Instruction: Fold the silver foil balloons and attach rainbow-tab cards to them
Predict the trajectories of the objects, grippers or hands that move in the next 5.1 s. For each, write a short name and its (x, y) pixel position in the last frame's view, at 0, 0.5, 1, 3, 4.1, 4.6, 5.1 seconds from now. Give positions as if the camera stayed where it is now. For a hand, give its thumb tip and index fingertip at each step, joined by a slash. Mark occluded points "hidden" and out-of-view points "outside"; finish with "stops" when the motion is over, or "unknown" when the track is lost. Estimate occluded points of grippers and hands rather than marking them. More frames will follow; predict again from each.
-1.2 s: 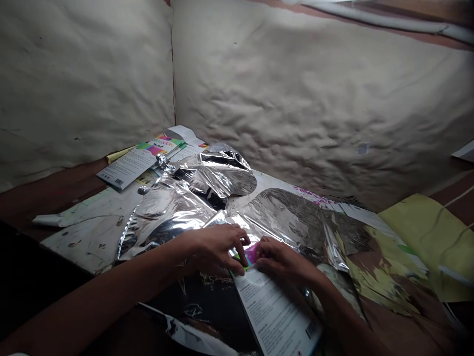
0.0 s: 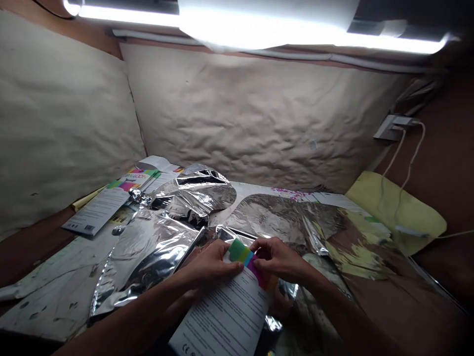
white card with rainbow tab: (226, 309) (226, 309) (235, 306) (110, 189) stops
large silver foil balloon: (159, 247) (159, 247) (159, 247) (182, 234) (189, 258) (208, 246) (189, 247)
right hand: (252, 264)/(248, 260) (255, 269)/(245, 265) (260, 256)/(247, 255) (196, 174)/(199, 171) (262, 200)/(260, 206) (265, 212)/(260, 217) (298, 196)/(293, 204)

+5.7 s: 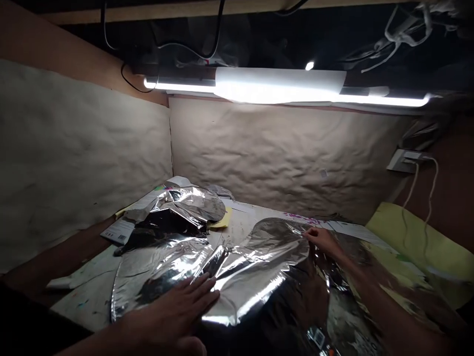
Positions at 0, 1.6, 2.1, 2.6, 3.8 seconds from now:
large silver foil balloon: (194, 269) (177, 282) (213, 256) stops
silver foil balloon: (363, 272) (363, 272) (363, 272) (465, 349) outside
left hand: (201, 338)/(221, 283) outside unknown
right hand: (300, 233)/(306, 239) (214, 263)/(211, 243) outside outside outside

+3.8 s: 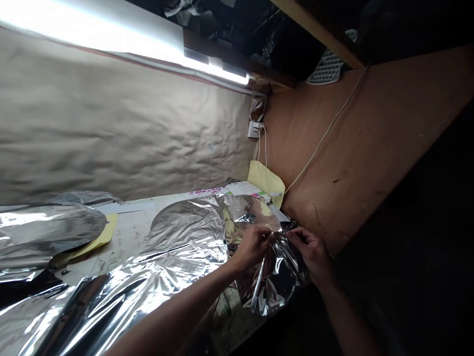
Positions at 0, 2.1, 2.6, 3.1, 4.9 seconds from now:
silver foil balloon: (256, 252) (200, 255) (177, 270) (159, 302) hidden
left hand: (277, 236)/(267, 247) (122, 291)/(129, 290) outside/(121, 351) outside outside/(102, 343)
right hand: (286, 233)/(287, 239) (238, 211)/(237, 206) (216, 204)/(215, 194) (181, 220)/(183, 208) unknown

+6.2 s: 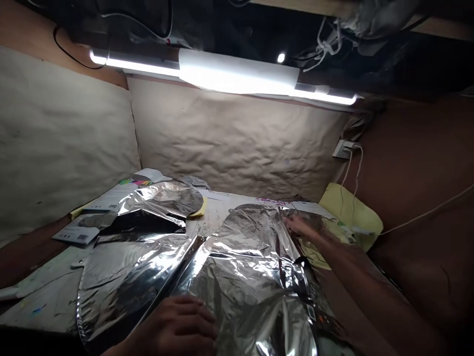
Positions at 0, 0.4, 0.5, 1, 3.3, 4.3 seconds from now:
silver foil balloon: (256, 282) (237, 292) (237, 295) (246, 242) (255, 243) (237, 291)
left hand: outside/(216, 351) outside/(206, 353) outside/(209, 354) (225, 227)/(218, 231) (237, 254)/(232, 231) (215, 334)/(227, 327)
right hand: (281, 215)/(283, 217) (270, 335)/(247, 300) outside/(248, 331) (271, 246)/(283, 254) (260, 219)/(264, 217) (278, 327)/(266, 323)

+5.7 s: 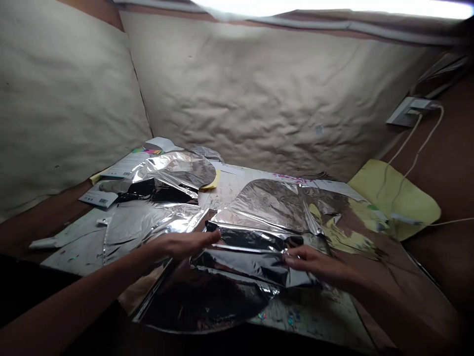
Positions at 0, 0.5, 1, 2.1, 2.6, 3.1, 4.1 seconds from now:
silver foil balloon: (250, 255) (250, 247) (256, 248) (257, 253) (248, 280) (244, 271) (249, 280)
left hand: (226, 235)/(225, 251) (228, 228)/(217, 237) (246, 255)/(245, 230) (241, 255)/(249, 232) (239, 267)/(255, 244) (226, 282)/(230, 248) (227, 291)/(241, 281)
right hand: (283, 262)/(284, 274) (287, 245)/(294, 253) (290, 242)/(289, 233) (283, 275)/(289, 248) (271, 321)/(250, 292) (259, 266)/(256, 269) (256, 338)/(260, 279)

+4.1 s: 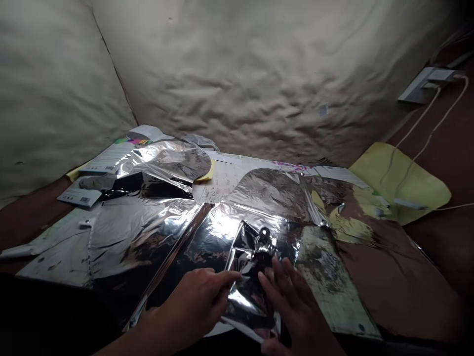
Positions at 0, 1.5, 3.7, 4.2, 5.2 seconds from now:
silver foil balloon: (250, 277) (250, 243) (239, 249) (266, 219) (263, 225)
right hand: (260, 337)/(262, 276) (259, 249)/(264, 230) (242, 256)/(257, 229) (280, 213)/(268, 219) (267, 220)/(263, 208)

